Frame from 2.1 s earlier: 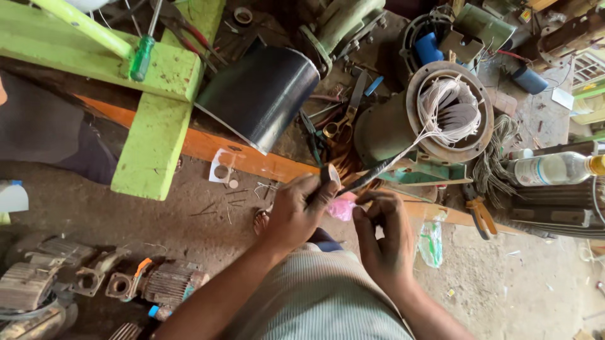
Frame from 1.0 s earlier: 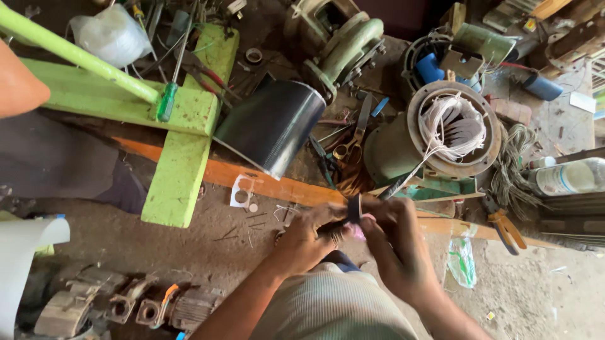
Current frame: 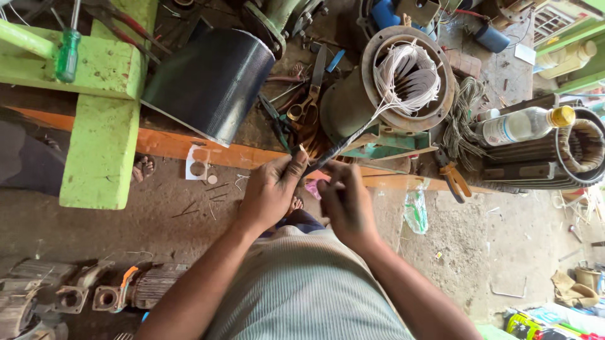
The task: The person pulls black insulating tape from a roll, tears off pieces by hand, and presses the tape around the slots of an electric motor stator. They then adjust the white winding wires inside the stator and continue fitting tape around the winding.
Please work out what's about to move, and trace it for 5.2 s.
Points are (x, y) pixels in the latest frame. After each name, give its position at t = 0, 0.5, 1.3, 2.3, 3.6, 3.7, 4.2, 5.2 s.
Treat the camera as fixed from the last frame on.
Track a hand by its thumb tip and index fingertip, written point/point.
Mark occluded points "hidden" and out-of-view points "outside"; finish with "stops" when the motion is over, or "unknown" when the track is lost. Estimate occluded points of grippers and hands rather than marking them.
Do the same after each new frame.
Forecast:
black insulating tape roll: (301, 154) (310, 161) (325, 144) (347, 168) (407, 204) (389, 203) (443, 126) (441, 128)
black-taped bundle of white lead wires: (333, 153) (344, 147) (336, 157) (351, 152) (340, 151) (341, 153) (335, 146) (344, 136)
left hand: (305, 156)/(296, 179) (319, 179)/(313, 180) (320, 155)/(319, 179) (334, 159)/(321, 168) (346, 177)/(332, 169) (343, 178)/(329, 168) (330, 177)/(323, 169) outside
right hand: (323, 183)/(332, 177) (342, 171)/(349, 165) (356, 154)/(362, 141) (340, 180)/(330, 160) (420, 206)/(394, 199) (388, 203)/(377, 197) (437, 124)/(453, 116) (378, 207)/(381, 195)

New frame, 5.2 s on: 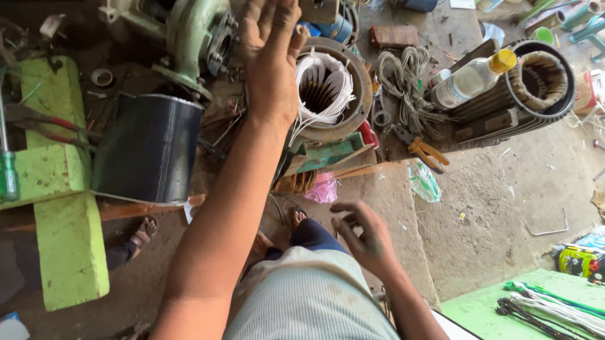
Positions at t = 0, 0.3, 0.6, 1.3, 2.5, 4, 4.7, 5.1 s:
black insulating tape roll: (382, 118) (382, 118) (382, 118) (389, 116) (411, 130) (409, 143) (436, 160) (419, 154)
left hand: (286, 10)/outside (266, 17)/outside (248, 32)/(240, 22) (259, 186)/(256, 185) (412, 154)/(408, 136) (387, 154)/(378, 151) (377, 166)/(367, 174) (409, 152)/(392, 136)
right hand: (336, 223)/(335, 209) (335, 217)/(333, 203) (356, 192)/(354, 177) (389, 130)/(392, 114) (424, 143)/(389, 146) (413, 160)/(402, 161) (446, 172)/(428, 174) (428, 170)/(422, 162)

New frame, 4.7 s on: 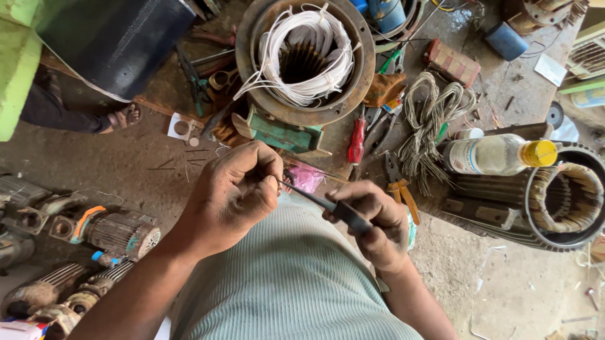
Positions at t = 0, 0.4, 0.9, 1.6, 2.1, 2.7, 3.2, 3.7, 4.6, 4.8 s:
black insulating tape roll: (353, 218) (343, 199) (337, 226) (457, 237) (380, 224) (364, 214) (324, 187) (284, 190) (222, 221) (209, 232)
left hand: (280, 183)/(274, 185) (314, 188)/(309, 157) (306, 209)/(310, 203) (194, 132)/(209, 121) (243, 151)/(237, 135) (233, 116)/(212, 86) (243, 116)/(227, 106) (259, 207)/(264, 185) (194, 238)/(192, 212) (171, 246)/(180, 227)
right hand: (363, 238)/(351, 227) (350, 223)/(353, 210) (334, 243)/(349, 233) (489, 264)/(455, 257) (395, 238)/(387, 236) (376, 224)/(368, 224) (332, 210)/(331, 203) (287, 218)/(295, 199) (220, 243)/(236, 230) (207, 251)/(225, 237)

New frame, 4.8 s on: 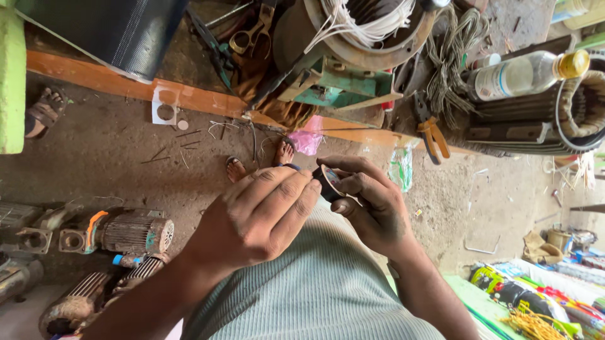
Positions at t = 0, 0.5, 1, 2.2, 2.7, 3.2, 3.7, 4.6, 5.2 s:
black insulating tape roll: (330, 183) (315, 199) (313, 194) (312, 197) (316, 201) (304, 205) (312, 187) (244, 165) (221, 154)
black-taped bundle of white lead wires: (275, 83) (275, 83) (275, 83) (275, 83) (275, 83) (275, 83) (279, 90) (272, 119) (286, 110)
left hand: (301, 203)/(313, 181) (292, 193)/(293, 189) (296, 193)/(286, 186) (289, 207)/(292, 191) (280, 202)/(288, 178) (292, 197)/(287, 191) (270, 123)/(259, 110) (221, 178)/(219, 155) (233, 178)/(222, 175)
right hand: (327, 203)/(335, 188) (317, 218)/(321, 205) (310, 214)/(320, 203) (306, 218)/(318, 207) (315, 230)/(320, 208) (301, 227)/(313, 219) (315, 207)/(313, 192) (252, 180)/(254, 168) (244, 184)/(239, 153)

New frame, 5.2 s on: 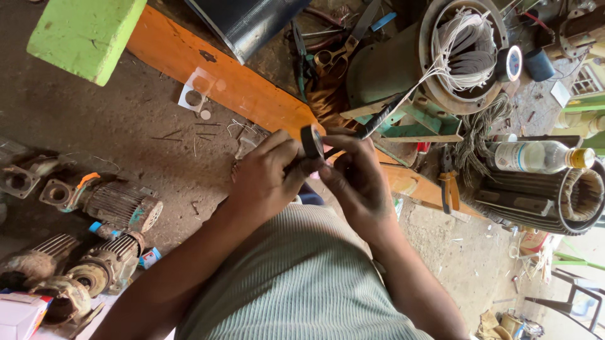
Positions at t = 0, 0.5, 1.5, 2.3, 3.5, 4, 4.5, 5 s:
black insulating tape roll: (312, 144) (338, 182) (315, 124) (324, 134) (323, 122) (341, 123) (329, 115) (350, 115)
black-taped bundle of white lead wires: (374, 124) (361, 133) (359, 124) (367, 127) (371, 119) (398, 117) (375, 121) (399, 111)
left hand: (317, 167)/(303, 162) (306, 159)/(303, 145) (325, 139)/(314, 152) (330, 141)/(321, 149) (326, 126)/(318, 150) (349, 143)/(343, 139) (339, 124)/(323, 167) (353, 133)/(334, 136)
right hand: (324, 175)/(328, 147) (345, 183)/(361, 154) (348, 162)/(360, 156) (328, 157)/(343, 154) (346, 148)/(361, 149) (369, 146)/(384, 141) (348, 145)/(363, 138) (379, 138)/(388, 128)

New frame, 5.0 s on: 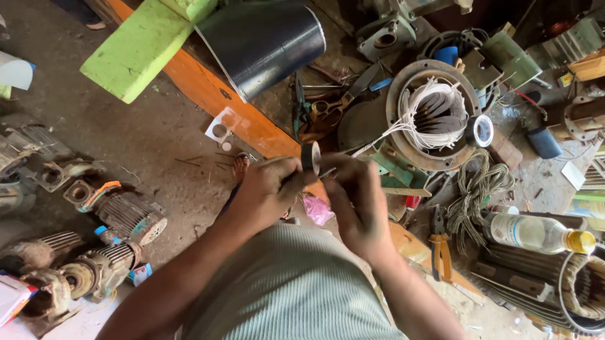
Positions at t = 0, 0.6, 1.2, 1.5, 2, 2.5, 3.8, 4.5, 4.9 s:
black insulating tape roll: (311, 158) (326, 163) (331, 192) (316, 148) (330, 158) (330, 177) (325, 201) hidden hidden
black-taped bundle of white lead wires: (346, 159) (352, 159) (339, 164) (340, 157) (358, 153) (348, 156) (346, 155) (339, 153) (330, 150)
left hand: (312, 175)/(298, 176) (315, 187)/(314, 174) (312, 178)/(311, 165) (317, 164)/(305, 170) (317, 181)/(316, 165) (322, 160)/(308, 162) (320, 159)/(317, 158) (320, 155)/(315, 164) (325, 164)/(316, 155)
right hand: (335, 183)/(342, 174) (339, 183)/(353, 179) (342, 185)/(353, 180) (349, 168)/(359, 170) (344, 173)/(357, 166) (342, 179)/(355, 176) (334, 173)/(341, 153) (379, 271)/(381, 251) (484, 164)/(509, 149)

